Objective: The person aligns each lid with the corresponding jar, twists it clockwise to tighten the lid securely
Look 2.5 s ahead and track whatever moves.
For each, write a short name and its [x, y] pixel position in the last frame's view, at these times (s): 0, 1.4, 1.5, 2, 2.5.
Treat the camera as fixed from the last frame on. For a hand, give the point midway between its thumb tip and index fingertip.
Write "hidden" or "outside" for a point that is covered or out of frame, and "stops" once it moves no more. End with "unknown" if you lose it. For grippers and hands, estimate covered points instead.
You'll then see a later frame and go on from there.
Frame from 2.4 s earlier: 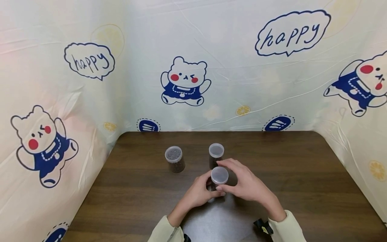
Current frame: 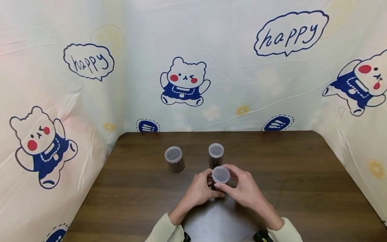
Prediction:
clear plastic jar with dark contents: [216, 186] [250, 163] [252, 161] [256, 158] [257, 159]
round translucent plastic lid: [221, 175] [257, 153] [259, 151] [263, 148] [263, 149]
left hand: [216, 186] [249, 165] [250, 163] [255, 160] [256, 161]
right hand: [213, 176] [249, 155] [251, 153] [255, 149] [256, 150]

